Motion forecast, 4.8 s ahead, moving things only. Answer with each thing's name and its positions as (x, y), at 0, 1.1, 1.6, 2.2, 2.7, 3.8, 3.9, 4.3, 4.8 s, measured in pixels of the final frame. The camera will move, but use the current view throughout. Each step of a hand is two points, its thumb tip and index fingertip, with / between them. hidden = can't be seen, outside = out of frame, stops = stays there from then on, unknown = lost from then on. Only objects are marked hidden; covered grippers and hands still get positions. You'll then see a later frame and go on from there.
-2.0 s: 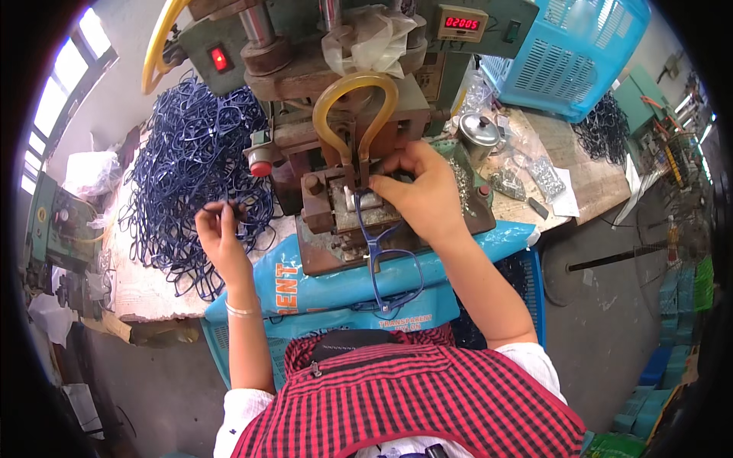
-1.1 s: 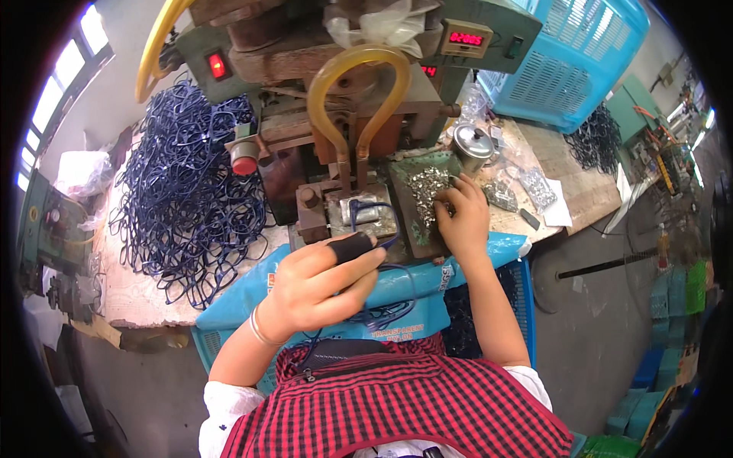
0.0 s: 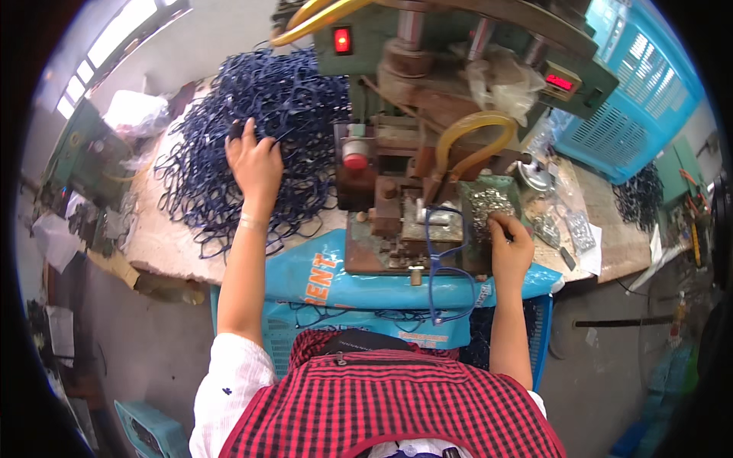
blue eyeglass frame: hidden (339, 149) (443, 262) (445, 265) (445, 265) hidden hidden hidden hidden
blue eyeglass frame: hidden hidden hidden hidden hidden (456, 259) (454, 260) (438, 265) (443, 261)
left hand: (275, 144)/(268, 140) (329, 166)/(314, 149) (426, 277)/(435, 275) (240, 188)/(242, 177) (281, 187)/(281, 179) (430, 241)/(446, 266) (431, 244)/(451, 266) (431, 266)/(448, 276) (298, 162)/(275, 167)
right hand: (492, 222)/(494, 217) (435, 213)/(454, 172) (487, 215)/(491, 209) (495, 203)/(498, 199) (496, 227)/(494, 220) (495, 223)/(499, 217) (500, 217)/(503, 214) (490, 208)/(492, 201) (478, 204)/(478, 197)

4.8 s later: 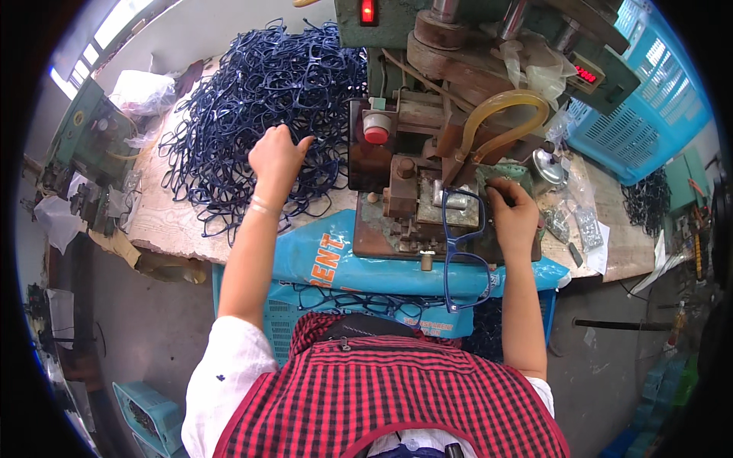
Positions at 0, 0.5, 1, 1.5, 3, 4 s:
blue eyeglass frame: hidden (295, 171) (352, 110) (460, 249) (453, 253) hidden
left hand: (308, 141)/(283, 145) (297, 162)/(296, 168) (341, 122)/(323, 96) (440, 262)/(450, 263) (263, 157)/(274, 149) (435, 268)/(441, 264)
right hand: (491, 192)/(491, 185) (475, 187)/(483, 170) (446, 188)/(463, 150) (507, 214)/(513, 207) (496, 223)/(497, 209) (509, 217)/(515, 214)

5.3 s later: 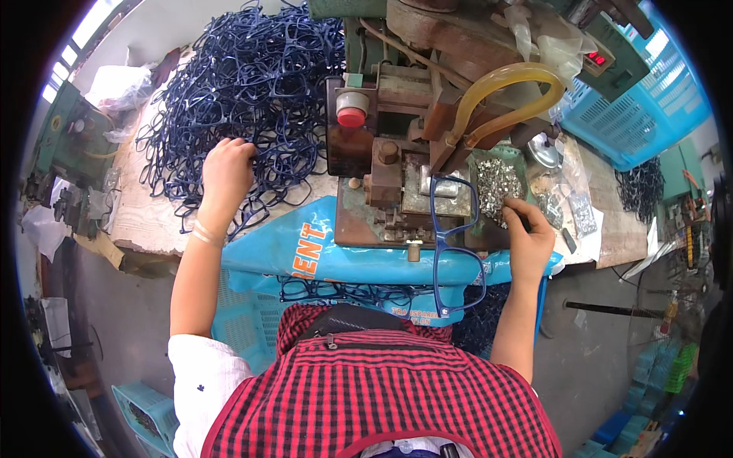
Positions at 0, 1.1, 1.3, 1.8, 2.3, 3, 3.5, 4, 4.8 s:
blue eyeglass frame: hidden (436, 252) (449, 240) (448, 240) (448, 240) (448, 240) hidden hidden hidden
blue eyeglass frame: hidden hidden hidden hidden hidden (278, 166) (418, 240) (447, 237) (434, 243)
left hand: (245, 160)/(251, 158) (409, 232)/(426, 246) (436, 218)/(448, 245) (396, 267)/(396, 256) (216, 184)/(212, 204) (268, 164)/(279, 153) (400, 251)/(407, 252) (422, 267)/(438, 259) (269, 176)/(266, 162)
right hand: (505, 210)/(506, 199) (499, 206)/(509, 191) (502, 194)/(505, 190) (505, 187)/(507, 180) (495, 191)/(496, 183) (442, 166)/(457, 130) (471, 177)/(472, 156) (499, 185)/(500, 180) (499, 206)/(498, 193)

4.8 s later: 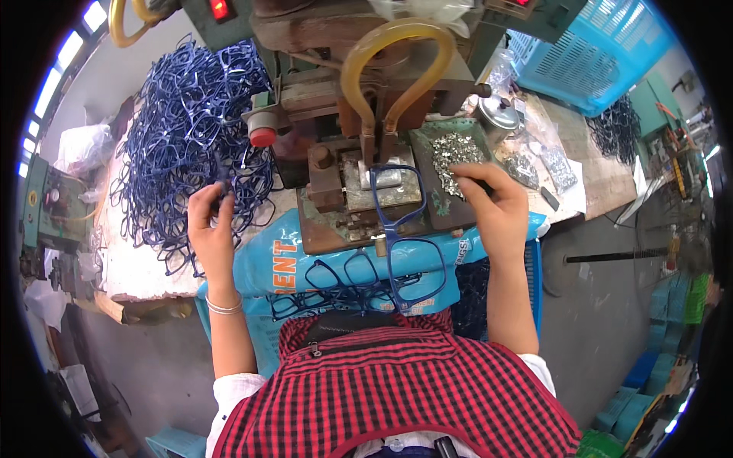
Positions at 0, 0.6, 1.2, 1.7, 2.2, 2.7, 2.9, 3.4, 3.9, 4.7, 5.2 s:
blue eyeglass frame: (227, 191) (235, 122) (213, 132) (401, 232) (392, 236) (392, 236) (392, 236) (392, 236) hidden hidden hidden
blue eyeglass frame: hidden hidden hidden hidden hidden hidden hidden (194, 174) (386, 244) (403, 231) (403, 231)
left hand: (233, 201)/(227, 188) (198, 154)/(206, 118) (221, 147)/(240, 116) (389, 207)/(414, 230) (368, 258)/(373, 257) (225, 134)/(216, 123) (219, 164)/(209, 173) (178, 177)/(194, 146) (366, 248)/(368, 245) (199, 190)/(198, 181) (230, 175)/(220, 170)
right hand: (461, 182)/(456, 168) (373, 161)/(395, 108) (393, 187)/(411, 131) (461, 163)/(464, 160) (460, 150)/(458, 142) (466, 172)/(467, 162) (466, 184)/(466, 173) (379, 160)/(395, 111) (439, 167)/(441, 147) (454, 162)/(454, 154) (458, 185)/(456, 174)

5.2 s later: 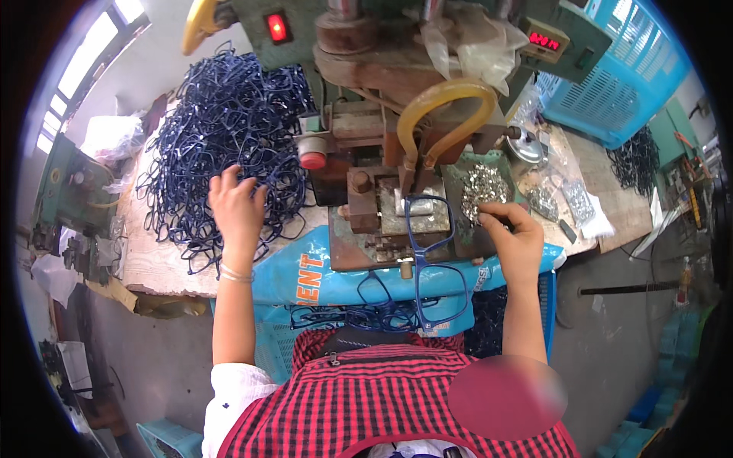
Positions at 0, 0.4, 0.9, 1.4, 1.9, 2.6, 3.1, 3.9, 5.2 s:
blue eyeglass frame: hidden (261, 193) (348, 238) (430, 261) (426, 260) (426, 260) (426, 260) hidden hidden
blue eyeglass frame: hidden hidden hidden hidden hidden (242, 167) (267, 129) (433, 251) (419, 254)
left hand: (262, 188)/(252, 182) (244, 191)/(253, 174) (300, 212)/(335, 182) (410, 241)/(435, 258) (264, 203)/(263, 198) (249, 171)/(246, 175) (242, 164)/(227, 143) (412, 281)/(421, 276) (244, 187)/(258, 181)
right hand: (480, 215)/(479, 205) (420, 191)/(432, 150) (448, 209)/(453, 181) (475, 200)/(479, 193) (490, 192)/(493, 184) (456, 199)/(454, 184) (405, 190)/(418, 148) (487, 195)/(490, 190) (415, 192)/(431, 150)

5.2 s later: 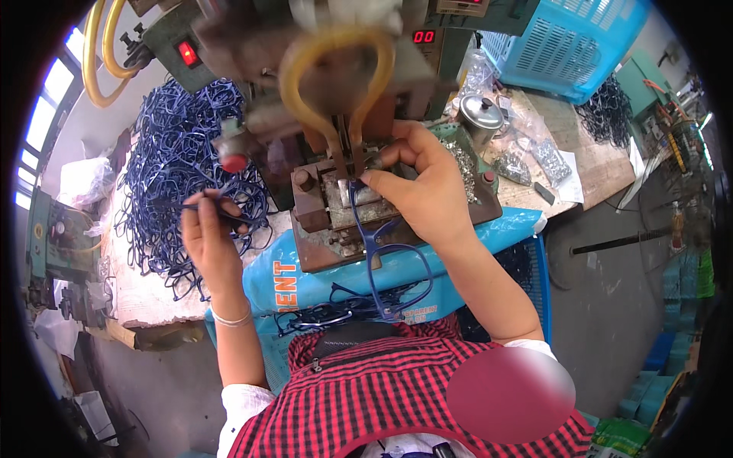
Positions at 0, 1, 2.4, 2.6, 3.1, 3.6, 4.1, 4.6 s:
blue eyeglass frame: (215, 210) (388, 242) (380, 248) (380, 248) hidden hidden hidden hidden
blue eyeglass frame: hidden hidden (230, 223) (214, 161) (383, 252) (380, 247) stops
left hand: (202, 206)/(215, 197) (372, 225)/(401, 241) (205, 216)/(221, 204) (170, 196)/(183, 161) (363, 236)/(394, 253) (345, 263)/(355, 264) (205, 186)/(211, 178) (205, 201)/(199, 198)
right hand: (366, 180)/(377, 134) (453, 166)/(453, 160) (367, 177)/(379, 131) (354, 180)/(370, 127) (452, 180)/(458, 173) (458, 170)/(458, 162) (457, 180)/(457, 173) (379, 172)/(384, 144)

